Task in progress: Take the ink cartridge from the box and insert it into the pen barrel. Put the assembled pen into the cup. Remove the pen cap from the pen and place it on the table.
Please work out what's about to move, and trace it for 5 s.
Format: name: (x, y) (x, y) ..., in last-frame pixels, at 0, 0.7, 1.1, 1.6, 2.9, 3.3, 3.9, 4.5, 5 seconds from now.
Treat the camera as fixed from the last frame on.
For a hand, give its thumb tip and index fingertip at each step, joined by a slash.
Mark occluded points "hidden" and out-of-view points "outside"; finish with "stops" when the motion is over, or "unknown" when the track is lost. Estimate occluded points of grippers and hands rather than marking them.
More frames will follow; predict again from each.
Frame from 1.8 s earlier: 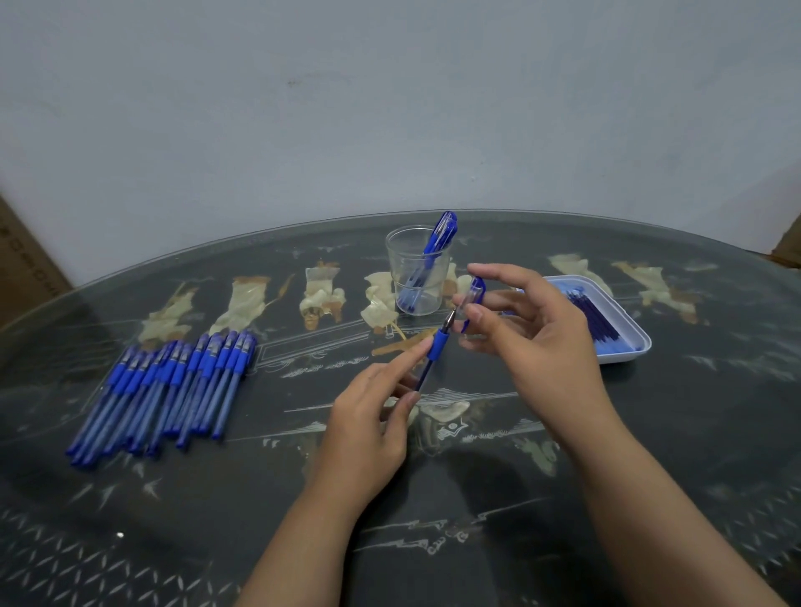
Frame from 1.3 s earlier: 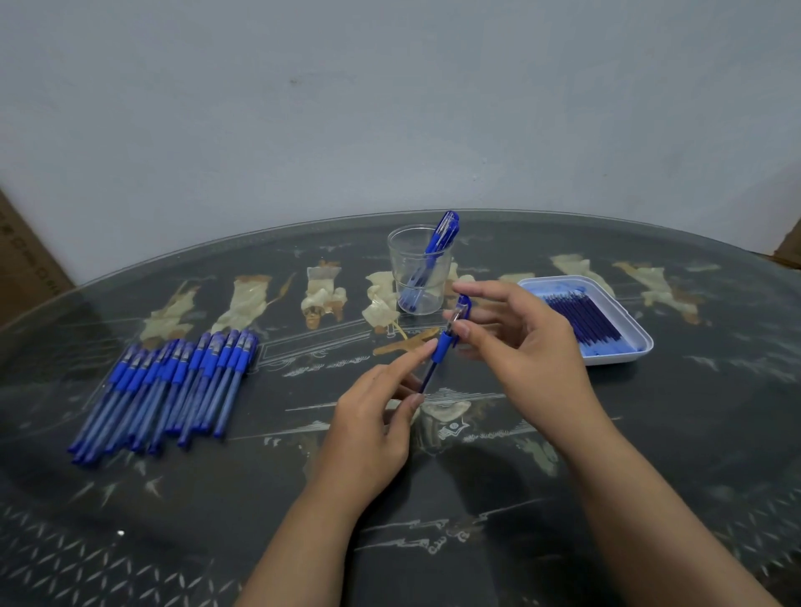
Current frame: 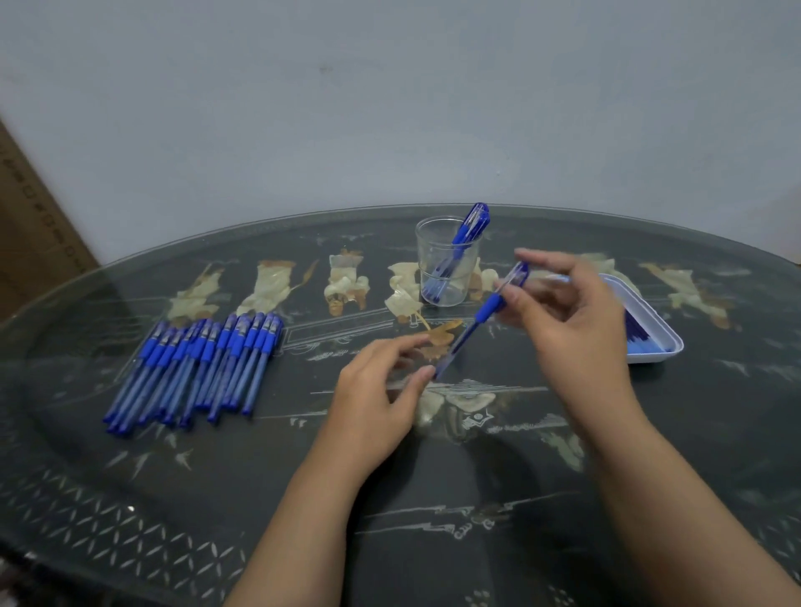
blue gel pen: (479, 320) (464, 232) (456, 253) (457, 254) hidden hidden hidden hidden hidden
clear pen cap with blue clip: (513, 278) (491, 196) (478, 222) (477, 221) hidden hidden hidden hidden hidden
blue gel pen: (260, 367) (260, 367) (260, 367) (260, 367) (260, 355) (284, 353) (437, 373) (506, 408) (500, 410)
clear pen cap with blue clip: (274, 328) (274, 328) (274, 328) (274, 328) (270, 329) (278, 328) (404, 355) (460, 407) (465, 408)
left hand: (430, 373)/(434, 336) (377, 374)/(362, 341) (375, 374)/(361, 342) (375, 372)/(362, 341) (221, 388)/(211, 355) (220, 387)/(211, 355) (272, 371)/(260, 334) (464, 408)/(464, 366) (468, 413)/(473, 395)
right hand: (500, 293)/(512, 260) (489, 202)/(496, 179) (477, 232)/(479, 214) (484, 232)/(488, 213) (262, 350)/(278, 348) (288, 355)/(291, 349) (446, 383)/(427, 363) (517, 410)/(487, 402) (497, 413)/(479, 392)

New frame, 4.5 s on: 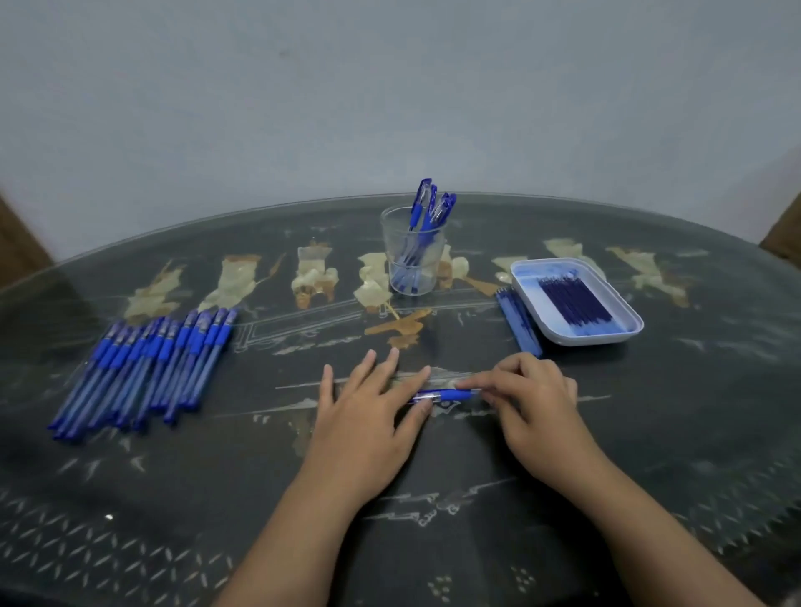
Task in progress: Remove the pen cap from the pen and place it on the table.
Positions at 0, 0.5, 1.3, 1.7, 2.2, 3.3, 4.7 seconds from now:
blue gel pen: (473, 394) (467, 396) (499, 375) (493, 376) (489, 381) (482, 381) (482, 381)
clear pen cap with blue clip: (428, 395) (433, 395) (403, 373) (412, 377) stops
silver pen tip cone: hidden hidden (459, 368) (447, 373) (443, 380) (432, 382) (421, 380)
left hand: (430, 396)/(431, 355) (434, 401)/(440, 383) (385, 377)/(407, 372) (403, 394)/(414, 379) (410, 387)/(415, 367) (433, 394)/(433, 375) (422, 377)/(420, 391)
right hand: (485, 396)/(453, 389) (464, 399)/(444, 380) (488, 383)/(474, 364) (480, 385)/(468, 374) (472, 390)/(463, 381) (473, 387)/(456, 373) (473, 387)/(457, 371)

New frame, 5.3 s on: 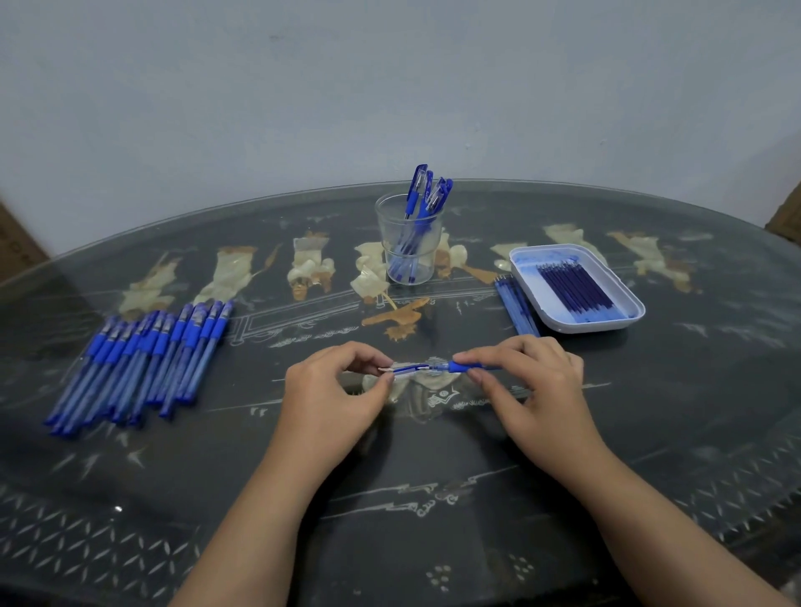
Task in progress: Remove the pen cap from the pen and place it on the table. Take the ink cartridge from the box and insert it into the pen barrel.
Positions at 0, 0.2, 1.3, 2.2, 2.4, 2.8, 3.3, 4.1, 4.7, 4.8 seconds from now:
blue gel pen: (481, 367) (480, 366) (457, 368) (466, 379) (466, 378) (443, 371) (363, 333) (368, 333) (330, 319) (328, 318)
silver pen tip cone: (384, 369) (370, 383) hidden hidden hidden hidden (376, 382) stops
empty clear ink cartridge: hidden hidden (467, 322) (514, 325) (519, 317) (571, 224) (498, 313) hidden hidden hidden
left hand: (387, 381)/(390, 374) (372, 390)/(387, 382) (458, 407)/(448, 362) (443, 410)/(462, 381) (443, 413)/(461, 385) (424, 401)/(442, 376) (368, 363)/(358, 336) (373, 365)/(363, 338) (340, 347)/(325, 321) (336, 346)/(323, 318)
right hand: (475, 375)/(457, 356) (475, 374)/(458, 352) (461, 347)/(470, 327) (517, 323)/(540, 276) (514, 324)/(526, 290) (577, 214)/(599, 182) (490, 290)/(489, 281) (513, 287)/(495, 282) (552, 288)/(540, 281) (578, 299)/(561, 291)

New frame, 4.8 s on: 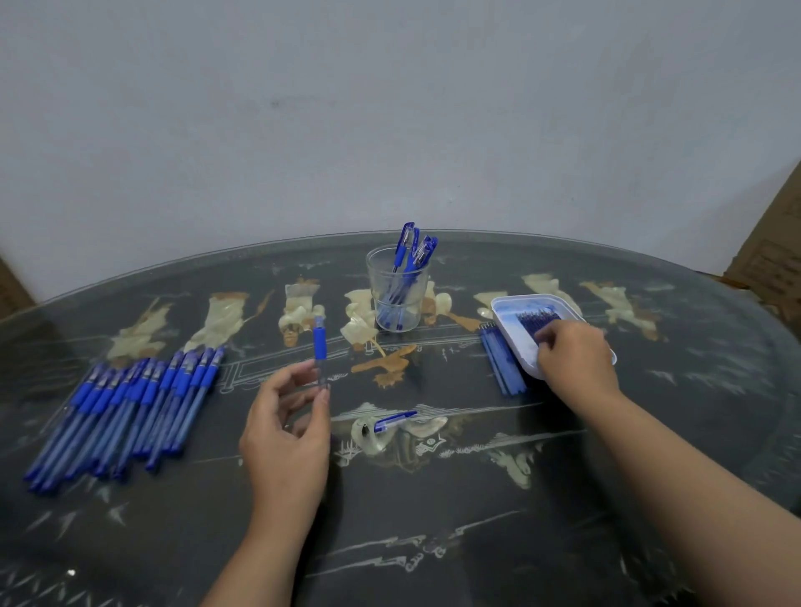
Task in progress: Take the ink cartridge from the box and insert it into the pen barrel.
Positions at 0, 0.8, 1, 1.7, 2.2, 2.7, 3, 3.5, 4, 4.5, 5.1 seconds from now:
blue gel pen: (322, 369) (324, 370) (329, 372) (376, 392) (383, 396) (376, 392) (373, 393) (369, 389) (310, 380) (337, 396) (348, 398)
silver pen tip cone: (365, 431) (365, 431) (365, 431) (365, 431) (365, 431) (365, 431) (365, 431) (365, 431) (363, 429) (393, 345) (389, 363)
dark blue ink cartridge: hidden (551, 335) (544, 318) (480, 312) (474, 321) (429, 331) (414, 341) (376, 380) hidden hidden hidden
left hand: (328, 396)/(317, 369) (332, 397)/(319, 365) (333, 398)/(323, 369) (353, 417)/(376, 387) (359, 419)/(385, 390) (358, 416)/(380, 384) (355, 418)/(377, 384) (350, 418)/(369, 382) (303, 408)/(311, 374) (316, 422)/(341, 392) (324, 424)/(351, 394)
right hand: (556, 347)/(541, 338) (563, 360)/(554, 361) (562, 340)/(553, 329) (453, 333)/(451, 320) (449, 338)/(451, 328) (415, 365)/(409, 357) (412, 361)/(404, 352) (408, 365)/(404, 355) (362, 435)/(363, 427) (403, 349)/(398, 345) (403, 362)/(395, 360)

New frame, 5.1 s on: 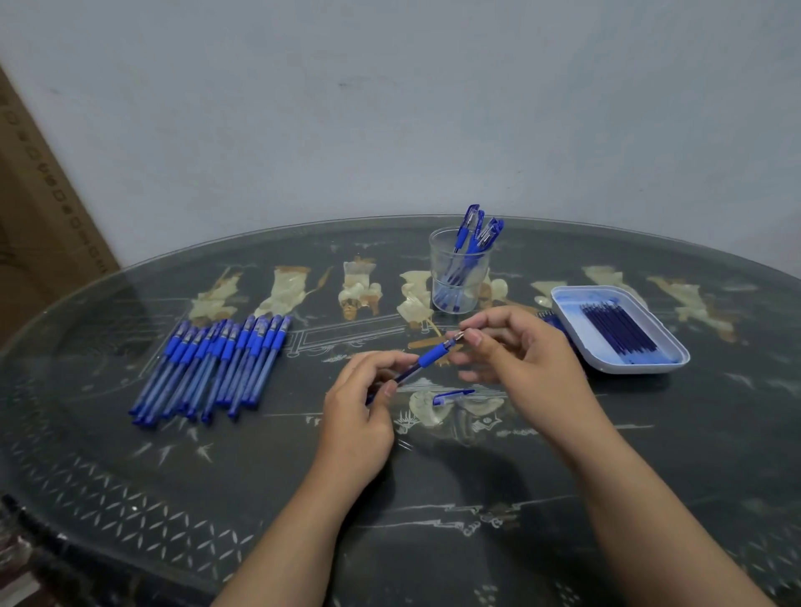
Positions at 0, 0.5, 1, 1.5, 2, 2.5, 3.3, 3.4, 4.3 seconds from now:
blue gel pen: (412, 369) (413, 368) (417, 372) (418, 371) (419, 371) (418, 372) (411, 360) (412, 358) (438, 360)
clear pen cap with blue clip: (453, 397) (453, 397) (453, 397) (453, 397) (453, 397) (453, 397) (455, 392) (470, 363) (457, 322)
silver pen tip cone: (457, 338) (452, 332) (454, 339) (455, 337) (455, 341) (455, 340) (431, 319) (426, 317) hidden
left hand: (387, 392)/(418, 364) (388, 394)/(421, 356) (394, 395)/(426, 359) (393, 396)/(426, 359) (394, 395)/(428, 359) (393, 397)/(428, 361) (392, 392)/(414, 347) (394, 392)/(413, 345) (411, 402)/(435, 358)
right hand: (470, 338)/(463, 335) (457, 343)/(459, 324) (447, 341)/(460, 352) (453, 340)/(451, 334) (455, 335)/(454, 328) (450, 347)/(450, 344) (453, 394)/(438, 360) (471, 370)/(462, 335) (458, 332)/(461, 303)

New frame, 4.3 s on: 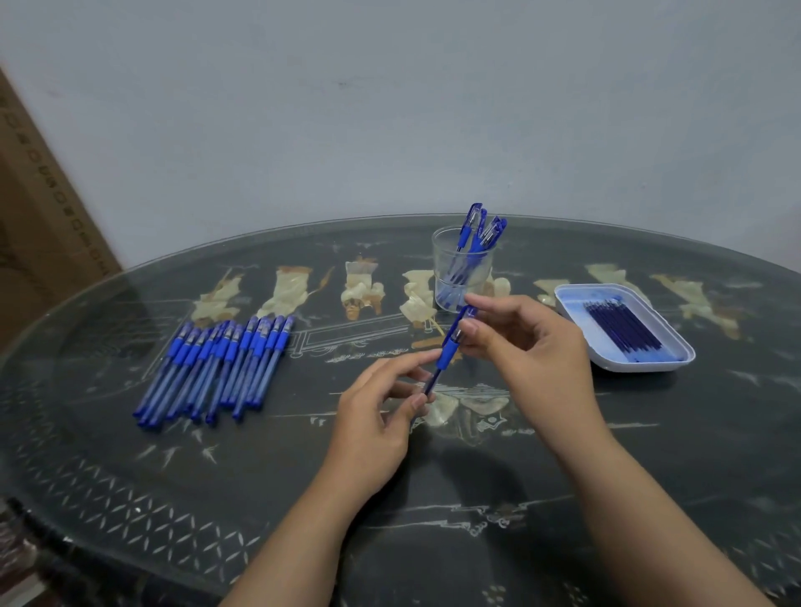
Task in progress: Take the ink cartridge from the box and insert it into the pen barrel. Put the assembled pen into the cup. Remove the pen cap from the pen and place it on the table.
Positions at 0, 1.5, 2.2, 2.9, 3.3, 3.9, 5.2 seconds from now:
blue gel pen: (443, 359) (481, 220) (472, 255) hidden hidden hidden hidden
clear pen cap with blue clip: (462, 322) (511, 181) (491, 226) hidden hidden hidden hidden
blue gel pen: (273, 363) (273, 363) (273, 363) (273, 363) (270, 362) (300, 352) (500, 431)
left hand: (415, 402)/(440, 358) (362, 382)/(356, 353) (363, 385)/(358, 356) (234, 384)/(226, 359) (229, 391)/(220, 361) (230, 394)/(223, 363) (446, 435)/(465, 421)
right hand: (463, 331)/(466, 303) (508, 187)/(520, 167) (485, 239)/(494, 225) (313, 380)/(309, 384) (269, 354)/(281, 348) (300, 348)/(305, 339) (502, 443)/(484, 418)

